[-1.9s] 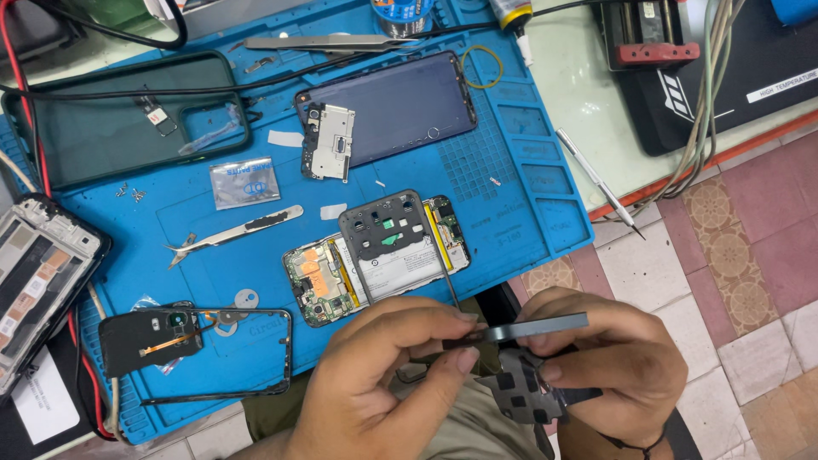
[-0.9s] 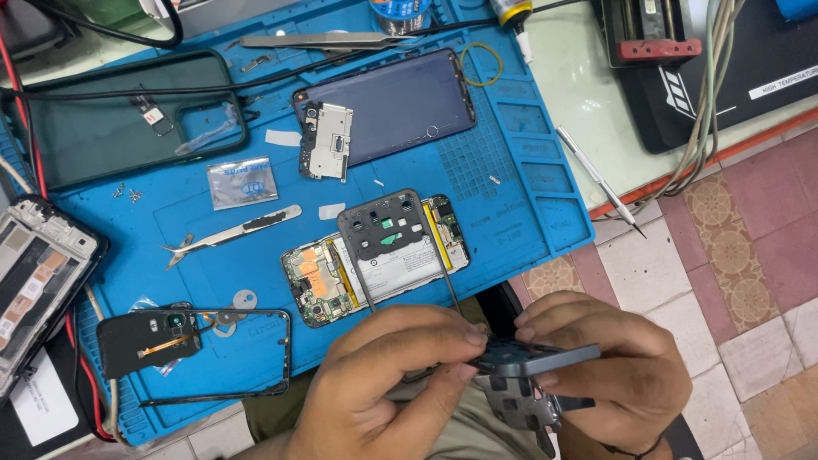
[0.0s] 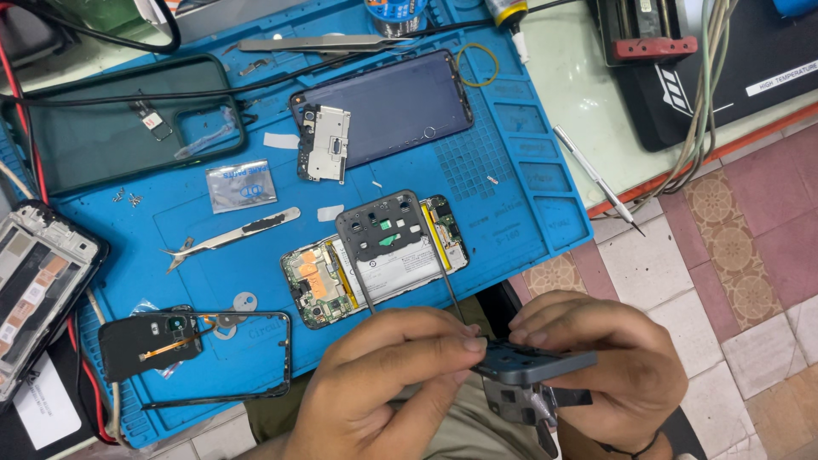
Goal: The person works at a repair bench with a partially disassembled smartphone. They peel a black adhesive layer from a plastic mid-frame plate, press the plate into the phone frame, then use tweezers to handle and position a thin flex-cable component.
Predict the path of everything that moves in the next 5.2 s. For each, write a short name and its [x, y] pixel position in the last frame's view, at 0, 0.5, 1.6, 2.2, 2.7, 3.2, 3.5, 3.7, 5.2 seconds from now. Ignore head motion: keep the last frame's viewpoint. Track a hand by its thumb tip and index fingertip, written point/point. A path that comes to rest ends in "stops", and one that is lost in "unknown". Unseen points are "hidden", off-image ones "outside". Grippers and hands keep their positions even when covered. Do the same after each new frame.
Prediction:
small dark plastic mid-frame plate: [529, 363] [528, 348] [488, 307] [466, 326] [457, 325] [457, 321] [460, 322] [461, 318] [459, 311]
black adhesive sheet: [528, 402] [541, 377] [520, 312] [498, 330] [487, 323] [486, 322] [487, 322] [485, 317] [490, 316]
left hand: [455, 377]/[473, 351] [461, 374]/[477, 337] [460, 353]/[456, 295] [470, 327]/[475, 301] [451, 322]/[462, 297] [432, 319]/[457, 303] [441, 323]/[460, 296] [432, 328]/[454, 298] [430, 322]/[458, 293]
right hand: [545, 394]/[551, 367] [528, 380]/[563, 346] [528, 312]/[550, 289] [512, 326]/[511, 304] [507, 324]/[508, 295] [505, 322]/[509, 289] [499, 316]/[509, 293] [503, 313]/[514, 293] [505, 307]/[517, 283]

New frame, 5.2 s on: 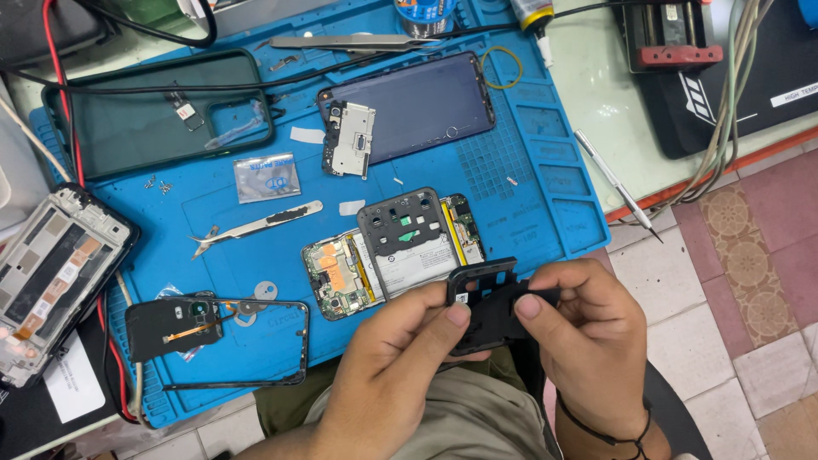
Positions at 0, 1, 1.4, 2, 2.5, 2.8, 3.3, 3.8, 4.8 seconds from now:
small dark plastic mid-frame plate: [482, 304] [489, 306] [470, 320] [470, 301] [473, 305] [474, 305] [478, 309] [470, 311] [472, 314]
black adhesive sheet: [510, 312] [514, 309] [499, 312] [500, 314] [497, 300] [499, 300] [503, 307] [500, 309] [499, 313]
left hand: [455, 313]/[481, 287] [490, 343]/[492, 308] [457, 312]/[477, 304] [448, 308]/[476, 288] [436, 306]/[475, 287] [440, 306]/[479, 295] [469, 318]/[488, 303] [446, 305]/[484, 297] [445, 312]/[483, 302]
right hand: [526, 304]/[538, 281] [523, 292]/[532, 277] [507, 311]/[521, 287] [512, 311]/[524, 291] [510, 294]/[519, 276] [512, 292]/[519, 276] [508, 297]/[523, 280] stops

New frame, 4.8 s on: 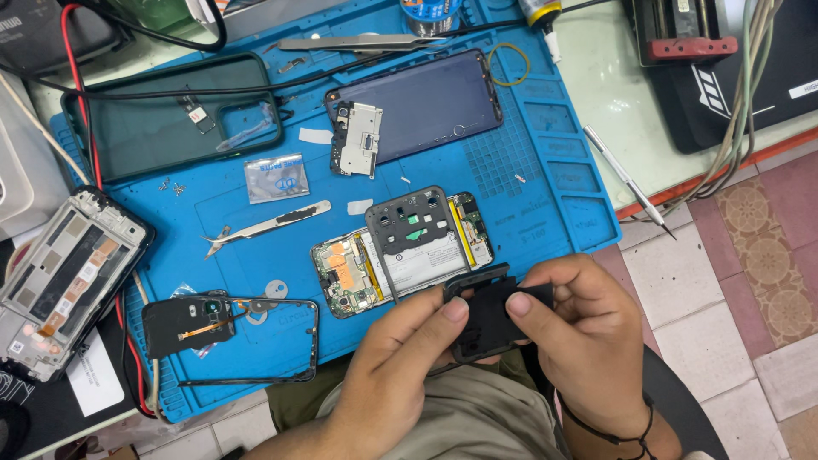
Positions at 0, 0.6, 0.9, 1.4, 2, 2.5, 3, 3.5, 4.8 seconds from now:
small dark plastic mid-frame plate: [478, 312] [478, 312] [477, 314] [475, 314] [475, 313] [477, 318] [433, 319] [303, 344] [307, 359]
black adhesive sheet: [506, 310] [505, 310] [505, 313] [512, 306] [511, 305] [513, 309] [490, 310] [385, 321] [388, 352]
left hand: [452, 310]/[490, 300] [447, 316]/[486, 303] [435, 310]/[477, 303] [429, 307]/[470, 305] [433, 305]/[467, 298] [436, 311]/[473, 303] [395, 318]/[437, 300] [264, 383]/[305, 313] [296, 405]/[307, 340]
right hand: [515, 301]/[529, 282] [516, 302]/[529, 283] [518, 303]/[529, 282] [529, 293]/[537, 274] [522, 295]/[537, 278] [528, 298]/[540, 278] [508, 303]/[512, 281] [398, 313]/[406, 294] [401, 353]/[403, 333]

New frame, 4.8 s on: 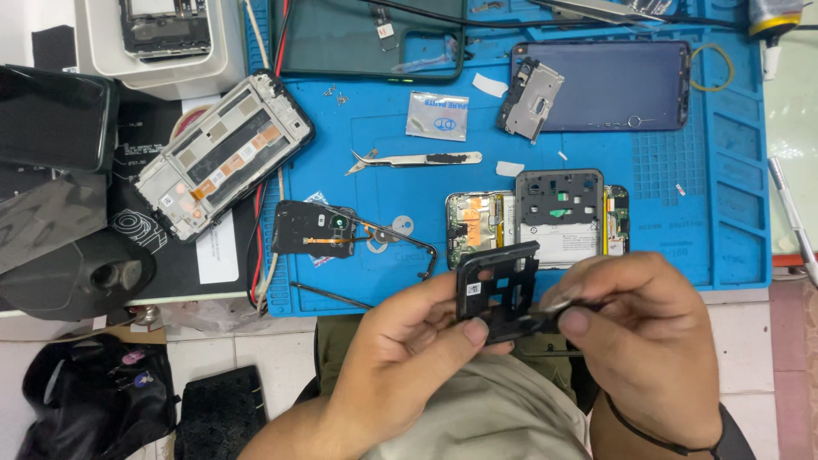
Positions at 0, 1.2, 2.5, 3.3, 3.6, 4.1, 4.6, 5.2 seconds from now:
small dark plastic mid-frame plate: [496, 293] [520, 310] [523, 304] [519, 307] [515, 305] [517, 310] [544, 324] [538, 343]
black adhesive sheet: [557, 314] [575, 319] [571, 296] [568, 299] [564, 296] [569, 303] [583, 325] [574, 348]
left hand: [478, 333]/[496, 274] [485, 382]/[516, 305] [517, 343]/[493, 257] [513, 343]/[491, 258] [511, 340]/[489, 256] [513, 344]/[495, 262] [506, 346]/[508, 288] [500, 359]/[499, 285]
right hand: [568, 320]/[586, 300] [580, 342]/[591, 318] [569, 313]/[571, 267] [571, 315]/[563, 277] [570, 316]/[561, 274] [562, 330]/[564, 282] [565, 345]/[576, 298] [563, 349]/[574, 330]

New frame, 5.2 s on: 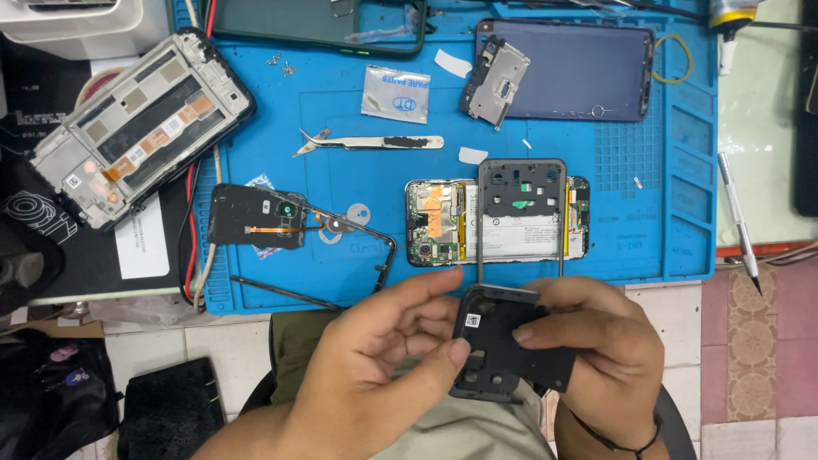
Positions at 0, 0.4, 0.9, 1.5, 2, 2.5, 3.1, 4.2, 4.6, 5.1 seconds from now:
small dark plastic mid-frame plate: [496, 344] [493, 338] [477, 341] [474, 340] [472, 337] [472, 341] [469, 337] [434, 353] [444, 341] [441, 337]
black adhesive sheet: [532, 348] [521, 343] [504, 346] [490, 341] [488, 341] [487, 341] [489, 328] [444, 353] [465, 338] [464, 329]
left hand: [455, 362]/[457, 283] [460, 354]/[466, 290] [471, 337]/[474, 291] [459, 321]/[458, 283] [457, 324]/[453, 289] [458, 330]/[455, 287] [442, 326]/[441, 280] [393, 352]/[378, 302] [406, 335]/[397, 290] [403, 327]/[402, 284]
right hand: [521, 348]/[533, 328] [542, 346]/[542, 286] [510, 326]/[497, 289] [514, 342]/[506, 285] [507, 348]/[499, 295] [508, 344]/[502, 293] [507, 328]/[515, 278] [480, 344]/[507, 307] [490, 332]/[521, 277] [488, 329]/[503, 278]

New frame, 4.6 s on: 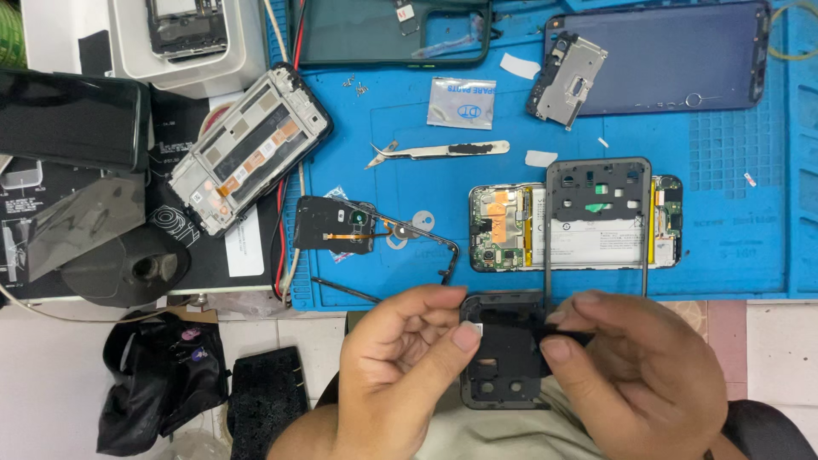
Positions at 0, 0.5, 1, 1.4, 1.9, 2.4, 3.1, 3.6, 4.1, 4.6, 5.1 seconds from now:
small dark plastic mid-frame plate: [504, 350] [501, 346] [481, 322] [601, 372] [770, 249] [799, 241] stops
black adhesive sheet: [527, 349] [527, 339] [553, 386] [699, 315] outside outside outside [666, 314] [639, 317] [644, 338] [621, 376]
full grey phone mid-frame with open rim: [597, 212] [597, 212] [597, 212] [597, 212] [597, 212] [611, 224] [577, 256] [571, 285] [573, 294] [619, 347] [602, 390]
left hand: [465, 341]/[457, 296] [462, 333]/[462, 291] [447, 310]/[437, 277] [571, 372]/[572, 343] [593, 255]/[596, 145] [612, 244]/[645, 143] [620, 297]/[589, 234] [601, 345]/[607, 263] [617, 356]/[627, 294] [609, 403]/[670, 408] [513, 380]/[583, 386]
right hand: [555, 344]/[588, 289] [552, 341]/[570, 288] [586, 374]/[616, 341] [663, 356]/outside outside outside outside [700, 326]/[705, 296] [659, 329]/[670, 299] [744, 341]/[669, 327] [639, 418]/[657, 391]

